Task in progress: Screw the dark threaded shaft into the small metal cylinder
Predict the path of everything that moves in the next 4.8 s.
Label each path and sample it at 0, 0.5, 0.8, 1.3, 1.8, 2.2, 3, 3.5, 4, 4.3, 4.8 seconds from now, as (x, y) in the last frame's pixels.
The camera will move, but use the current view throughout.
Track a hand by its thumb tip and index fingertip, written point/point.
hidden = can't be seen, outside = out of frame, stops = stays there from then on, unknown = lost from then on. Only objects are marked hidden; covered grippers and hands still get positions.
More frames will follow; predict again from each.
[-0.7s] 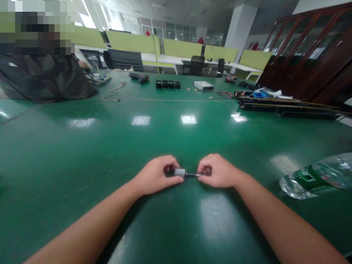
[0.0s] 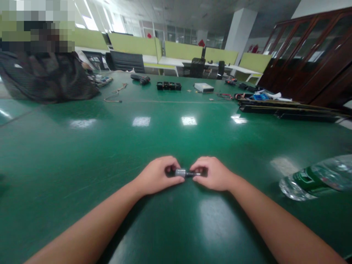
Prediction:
right hand: (196, 180)/(191, 173) (195, 181)/(188, 170) (193, 181)/(189, 176) (188, 180)/(186, 174) (188, 177)/(186, 175) (187, 179)/(186, 177) (190, 180)/(188, 179) (191, 180)/(190, 179) (194, 180)/(193, 179) (197, 179)/(196, 179) (201, 179)/(200, 179)

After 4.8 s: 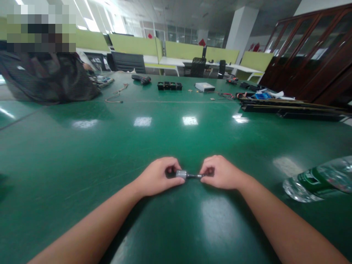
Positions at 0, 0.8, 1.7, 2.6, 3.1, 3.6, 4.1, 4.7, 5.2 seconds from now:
right hand: (202, 180)/(202, 179) (204, 180)/(203, 179) (197, 180)/(198, 179) (190, 181)/(189, 177) (190, 180)/(189, 177) (191, 180)/(190, 178) (193, 180)/(192, 179) stops

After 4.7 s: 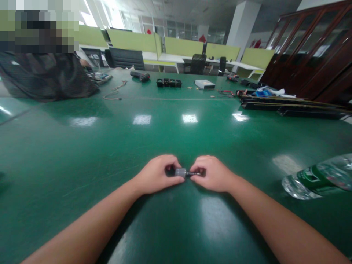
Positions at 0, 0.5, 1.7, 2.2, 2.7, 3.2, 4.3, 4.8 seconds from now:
right hand: (193, 178)/(192, 177) (194, 179)/(192, 177) (197, 178)/(197, 177) (200, 178)/(199, 176) (202, 177)/(201, 176) (205, 175)/(205, 174) (196, 179)/(190, 171) (191, 181)/(189, 174)

